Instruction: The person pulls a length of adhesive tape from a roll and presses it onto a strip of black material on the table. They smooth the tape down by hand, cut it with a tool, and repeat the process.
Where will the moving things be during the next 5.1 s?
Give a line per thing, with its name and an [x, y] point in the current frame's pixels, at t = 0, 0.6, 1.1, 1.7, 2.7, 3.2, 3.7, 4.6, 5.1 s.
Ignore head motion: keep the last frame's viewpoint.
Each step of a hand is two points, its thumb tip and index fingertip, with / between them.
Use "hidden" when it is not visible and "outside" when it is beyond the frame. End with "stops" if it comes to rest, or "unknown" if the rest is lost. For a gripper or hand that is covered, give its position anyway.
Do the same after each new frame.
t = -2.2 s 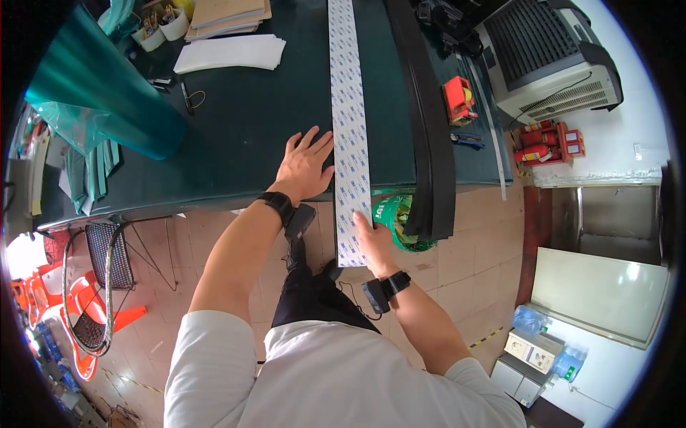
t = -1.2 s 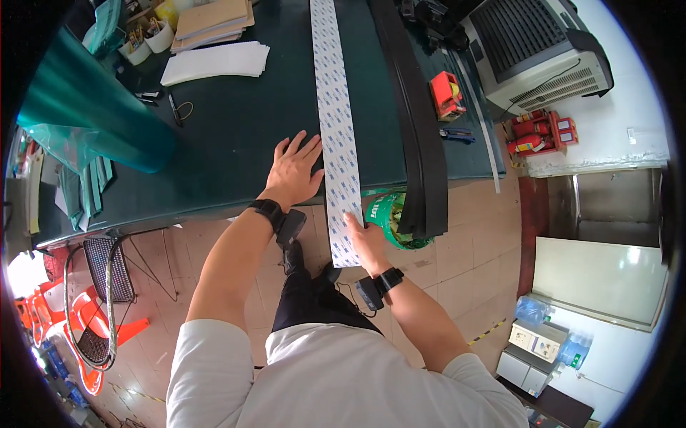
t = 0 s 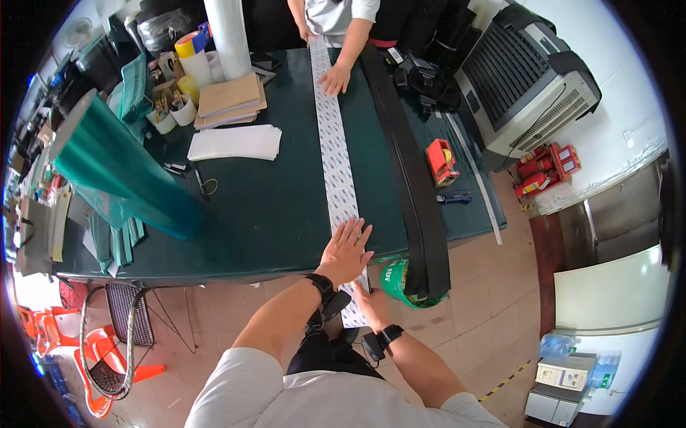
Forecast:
roll of white printed adhesive tape: [353, 308] [349, 310] [352, 312] [354, 304] [364, 302] [364, 316] [356, 311] [355, 317] [347, 322]
left hand: [370, 251]/[368, 224] [351, 164]/[346, 142] [364, 274]/[354, 241] [348, 286]/[342, 288] [376, 305]/[342, 294] [359, 299]/[357, 291] [364, 317]/[342, 310] [372, 335]/[344, 323] [328, 298]/[332, 294]
right hand: [354, 282]/[364, 300] [354, 290]/[357, 302] [350, 291]/[360, 302] [361, 283]/[362, 288] [375, 272]/[354, 274] [372, 299]/[368, 293] [369, 281]/[353, 286] [370, 278]/[348, 292] [356, 336]/[356, 315]

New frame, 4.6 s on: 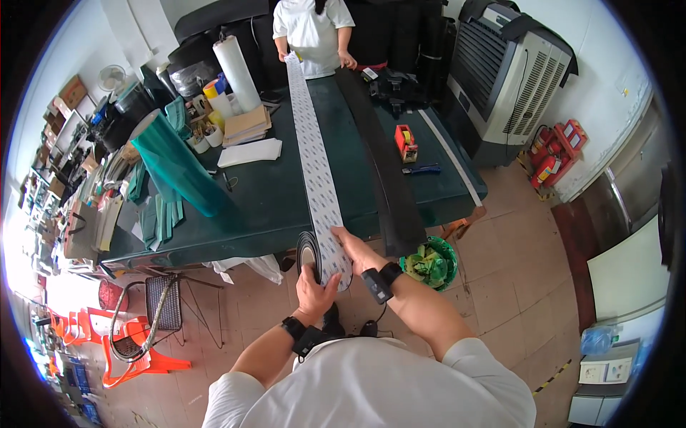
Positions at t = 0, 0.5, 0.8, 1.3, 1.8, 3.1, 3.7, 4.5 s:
roll of white printed adhesive tape: [325, 259] [322, 268] [324, 259] [330, 268] [326, 259] [338, 249] [338, 250] [343, 265]
long black material strip: hidden [344, 145] [344, 145] [344, 145] [344, 145] [344, 145] [344, 145] [269, 154]
left hand: [337, 273]/[317, 266] [304, 243]/[314, 250] [332, 271]/[314, 264] [313, 242]/[328, 254] [336, 277]/[319, 266] [335, 241]/[329, 248] [334, 256]/[328, 253] [320, 213]/[323, 198]
right hand: [333, 224]/[322, 241] [322, 272]/[330, 263] [332, 227]/[319, 242] [329, 272]/[338, 262] [337, 234]/[329, 248] [346, 221]/[334, 235] [345, 226]/[347, 236] [349, 240]/[349, 258]

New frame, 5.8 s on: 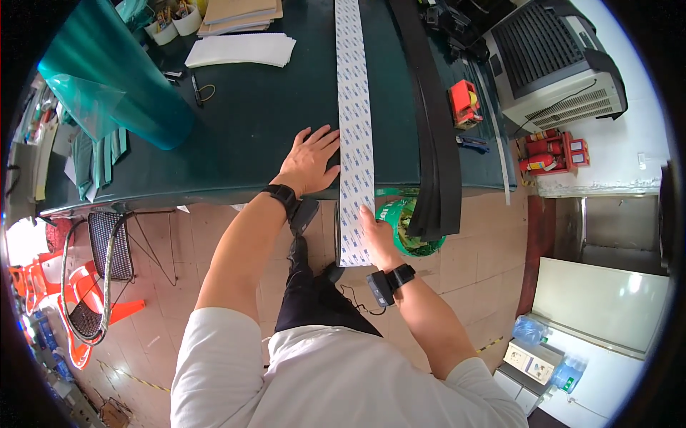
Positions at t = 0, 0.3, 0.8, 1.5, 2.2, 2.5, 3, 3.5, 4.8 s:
right hand: [363, 207]/[359, 227] [362, 207]/[358, 229] [360, 210]/[358, 231] [359, 209]/[357, 231] [355, 208]/[354, 231] [357, 210]/[354, 236] [352, 214]/[354, 235] [353, 216]/[352, 234] [371, 214]/[354, 212]

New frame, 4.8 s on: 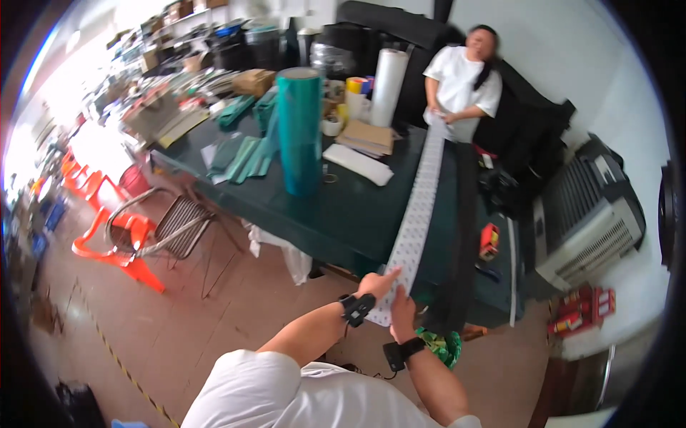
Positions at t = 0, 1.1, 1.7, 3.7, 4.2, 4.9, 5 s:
left hand: [400, 269]/[380, 286] [390, 320]/[375, 306] [390, 291]/[379, 293] [390, 294]/[377, 294] [384, 298]/[366, 293] [395, 284]/[379, 288] [397, 297]/[378, 293]
right hand: [402, 286]/[391, 288] [409, 281]/[390, 289] [402, 297]/[397, 294] [396, 292]/[386, 297] [403, 274]/[382, 277] [410, 282]/[396, 281] [417, 274]/[397, 277]

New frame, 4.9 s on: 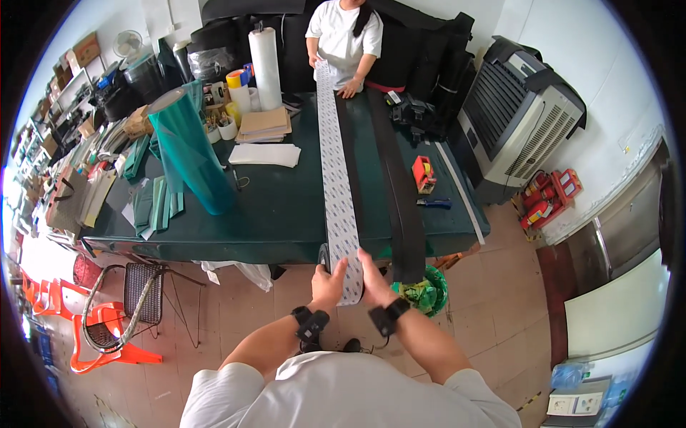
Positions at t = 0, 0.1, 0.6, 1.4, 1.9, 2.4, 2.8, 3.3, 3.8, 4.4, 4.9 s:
roll of white printed adhesive tape: [343, 274] [343, 275] [354, 284] [350, 273] [347, 271] [355, 277] [364, 283] [348, 288] stops
long black material strip: [349, 155] [349, 155] [349, 155] [349, 155] [349, 155] [349, 155] [325, 165] [311, 172] [308, 173] [310, 171] [313, 170]
left hand: [344, 261]/[333, 269] [352, 274]/[334, 275] [353, 256]/[343, 272] [369, 283]/[346, 276] [361, 274]/[338, 273] [352, 231]/[354, 239] [336, 224]/[338, 214] [332, 231]/[336, 216] stops
right hand: [358, 253]/[345, 257] [361, 242]/[344, 252] [364, 264]/[355, 269] [370, 252]/[358, 261] [361, 241]/[349, 254] [365, 249]/[358, 262] [374, 257]/[366, 272] [356, 265]/[353, 282] [356, 266]/[354, 283] stops

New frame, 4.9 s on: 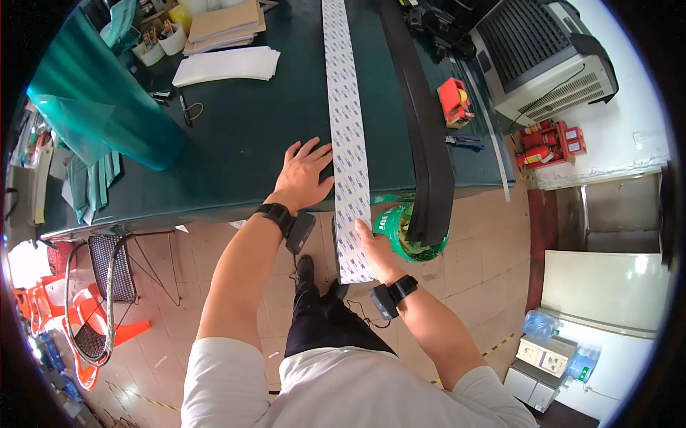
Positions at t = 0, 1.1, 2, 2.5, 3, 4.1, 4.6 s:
left hand: [330, 177]/[334, 150] [378, 180]/[372, 148] [376, 181]/[368, 149] unknown

